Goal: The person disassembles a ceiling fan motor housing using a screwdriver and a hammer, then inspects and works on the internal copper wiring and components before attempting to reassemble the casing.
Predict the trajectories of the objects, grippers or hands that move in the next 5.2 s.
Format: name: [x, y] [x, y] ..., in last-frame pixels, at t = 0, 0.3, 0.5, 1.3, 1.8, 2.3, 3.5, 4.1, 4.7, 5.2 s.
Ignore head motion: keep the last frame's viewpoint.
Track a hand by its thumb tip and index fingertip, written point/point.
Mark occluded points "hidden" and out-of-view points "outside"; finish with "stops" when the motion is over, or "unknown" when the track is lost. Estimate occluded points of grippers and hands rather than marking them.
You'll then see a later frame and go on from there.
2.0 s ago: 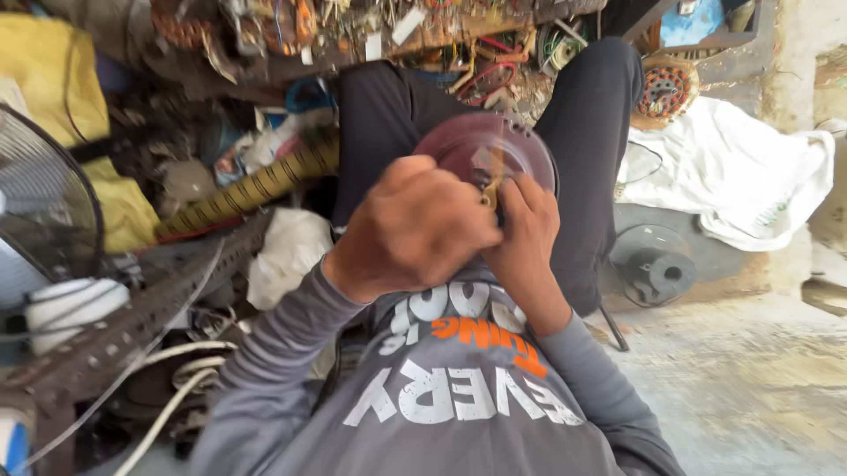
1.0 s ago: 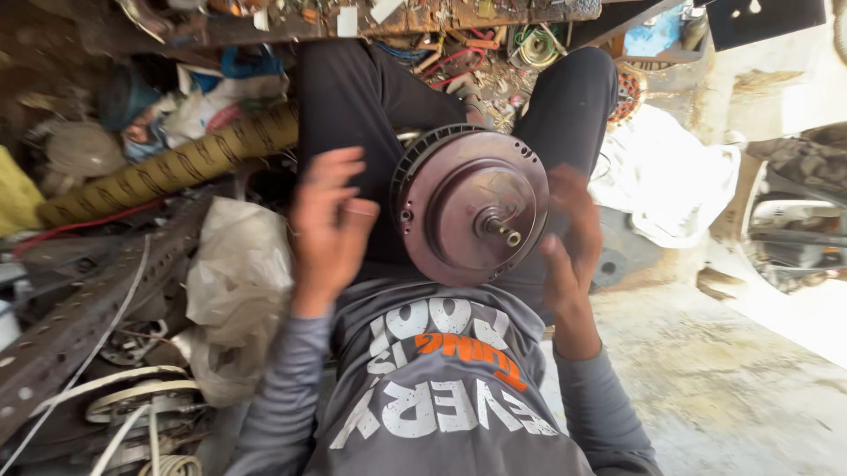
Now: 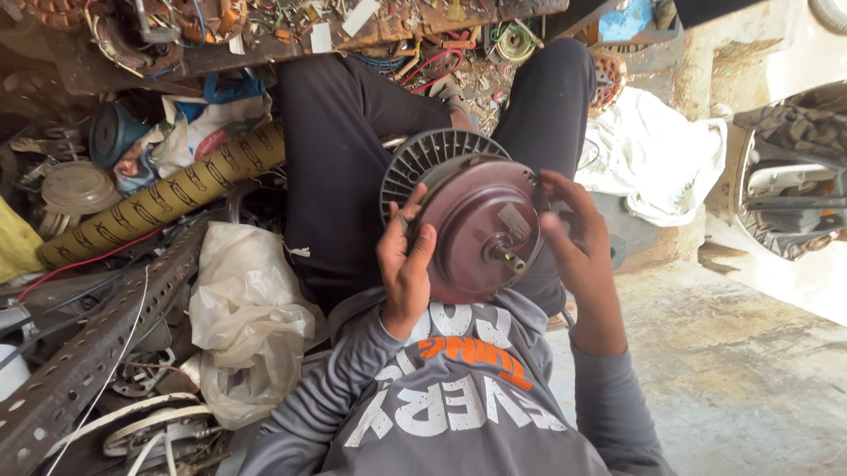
maroon ceiling fan motor housing: [474, 222] [478, 222] [474, 216] [476, 214] [476, 209] [481, 205] [497, 209] [493, 208] [486, 210] [484, 210]
left hand: [429, 226]/[429, 193] [404, 207]/[413, 193] [402, 209]/[412, 197] [418, 213]/[401, 178] [494, 256]/[480, 241] [496, 248]/[479, 239] [504, 206]/[497, 197] [476, 219]/[488, 217] [490, 253]/[479, 236] [495, 256]/[481, 224]
right hand: [541, 219]/[544, 174] [517, 244]/[529, 168] [493, 249]/[521, 160] [508, 222]/[518, 184] [494, 240]/[497, 228] [497, 238]/[503, 230] [510, 231]/[507, 223] [508, 232]/[507, 227] stops

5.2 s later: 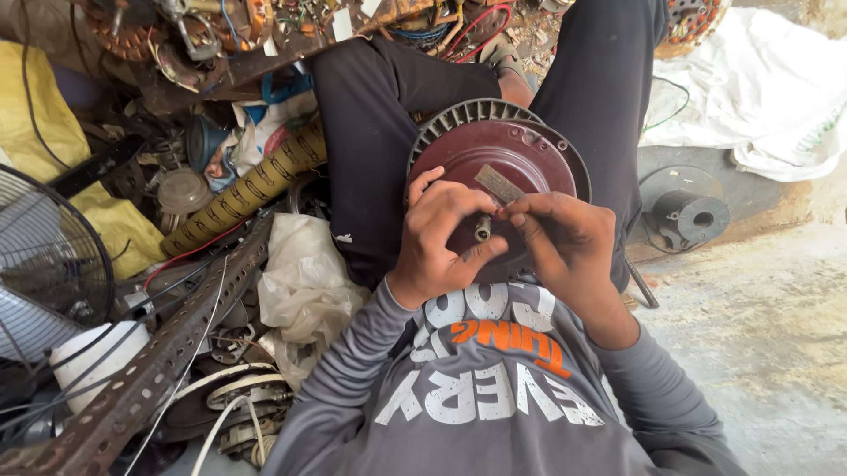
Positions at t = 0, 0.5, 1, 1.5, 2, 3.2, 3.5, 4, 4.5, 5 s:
maroon ceiling fan motor housing: [492, 192] [498, 187] [500, 186] [490, 185] [479, 180] [468, 186] [466, 185] [472, 184] stops
left hand: [503, 240]/[487, 208] [459, 170]/[458, 165] [458, 185]/[464, 180] [453, 186]/[460, 181] [450, 189]/[457, 186] [485, 232]/[471, 226] stops
right hand: [519, 213]/[515, 207] [518, 210]/[517, 195] [517, 226]/[498, 197] [491, 213]/[487, 191] [486, 205]/[489, 195] [488, 227]/[479, 203] [495, 227]/[483, 212] [490, 216]/[492, 204] [491, 222]/[484, 206] [492, 226]/[484, 208]

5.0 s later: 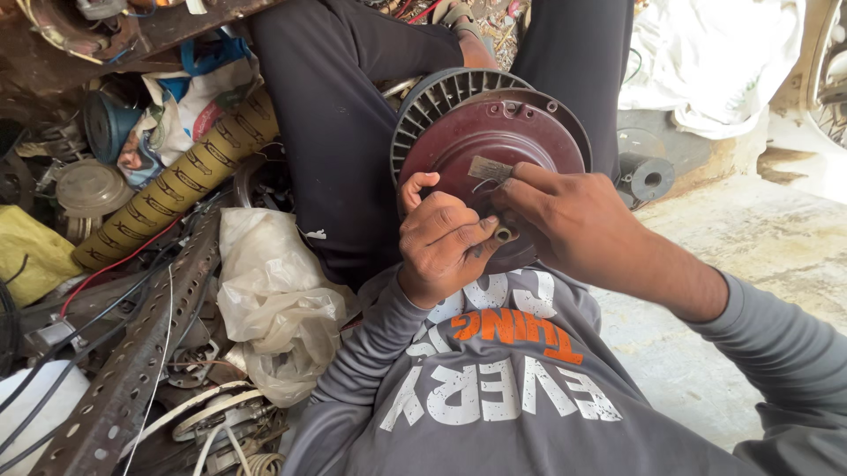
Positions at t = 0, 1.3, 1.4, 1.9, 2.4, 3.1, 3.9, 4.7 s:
maroon ceiling fan motor housing: [492, 172] [497, 175] [498, 170] [492, 170] [492, 174] [493, 176] [482, 182] [509, 190]
left hand: [506, 228]/[492, 228] [508, 239]/[491, 230] [506, 231]/[490, 229] [503, 233]/[493, 225] [508, 236]/[487, 228] [511, 230]/[490, 219] [502, 237]/[486, 218] [502, 240]/[510, 223]
right hand: [514, 223]/[507, 204] [512, 235]/[522, 208] [510, 232]/[515, 207] [514, 213]/[517, 200] [508, 226]/[499, 208] [505, 219]/[498, 197] [498, 225]/[500, 198] [496, 220]/[504, 204]

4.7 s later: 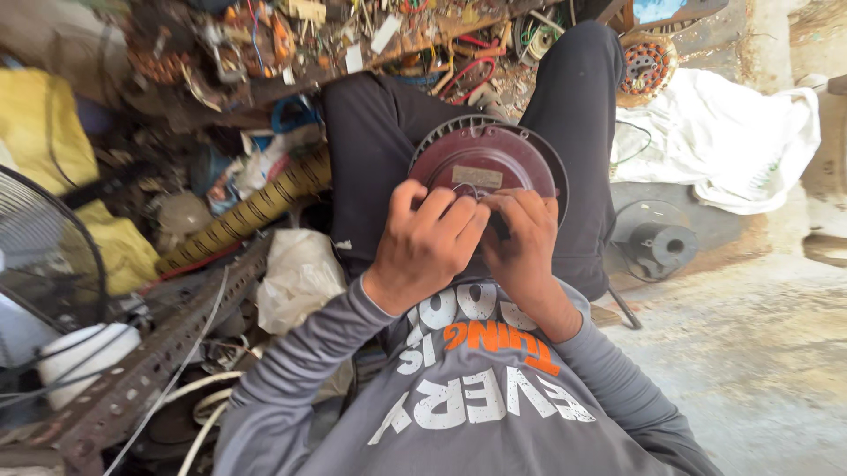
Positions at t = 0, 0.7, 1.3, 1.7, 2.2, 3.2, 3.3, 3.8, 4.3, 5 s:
maroon ceiling fan motor housing: [484, 188] [499, 198] [493, 200] [490, 203] [487, 198] [483, 196] [482, 194] stops
left hand: [474, 221]/[480, 207] [476, 221]/[475, 210] [479, 225]/[476, 215] [466, 216]/[463, 207] [474, 226]/[480, 217] stops

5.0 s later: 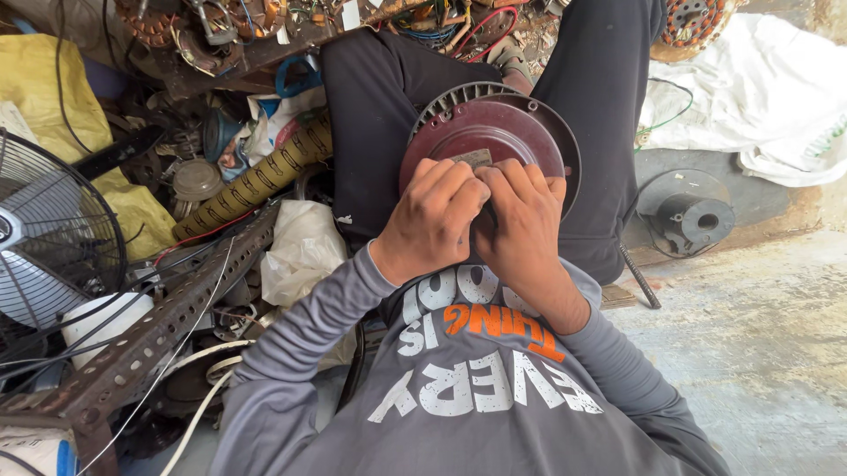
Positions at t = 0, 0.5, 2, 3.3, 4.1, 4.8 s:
maroon ceiling fan motor housing: [486, 168] [477, 166] [459, 170] [471, 157] stops
left hand: [473, 203]/[477, 197] [475, 213]/[471, 199] [445, 184]/[434, 165] [460, 224]/[434, 239] [464, 218]/[439, 237] [468, 219]/[432, 234]
right hand: [475, 210]/[473, 179] [478, 213]/[478, 185] [467, 181]/[456, 161] [494, 200]/[466, 175] [480, 191]/[485, 176] [482, 235]/[484, 188]

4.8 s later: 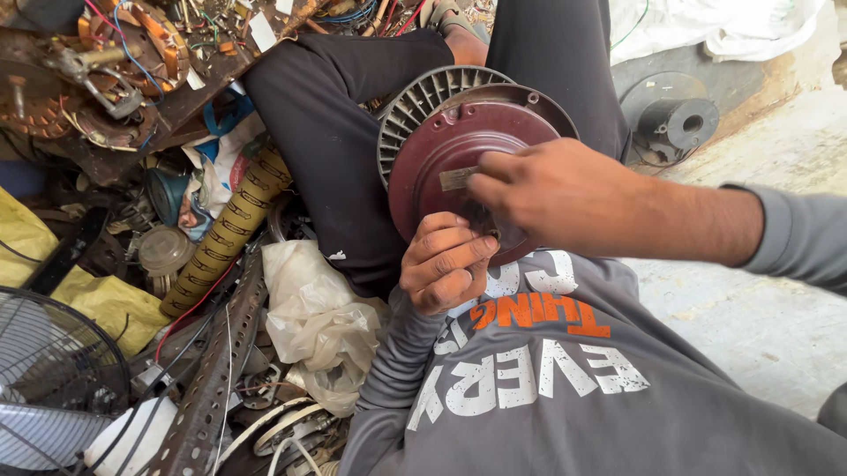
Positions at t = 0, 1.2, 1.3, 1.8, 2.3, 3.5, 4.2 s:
left hand: [493, 240]/[462, 273] [496, 244]/[459, 258] [508, 248]/[463, 247] [490, 210]/[474, 185] [495, 230]/[494, 242] [487, 247]/[463, 267] [484, 248]/[464, 267]
right hand: [511, 248]/[496, 198] [506, 204]/[491, 181] [508, 199]/[494, 181] [498, 210]/[499, 197] [518, 221]/[491, 184] [491, 214]/[480, 188] [490, 217]/[481, 200]

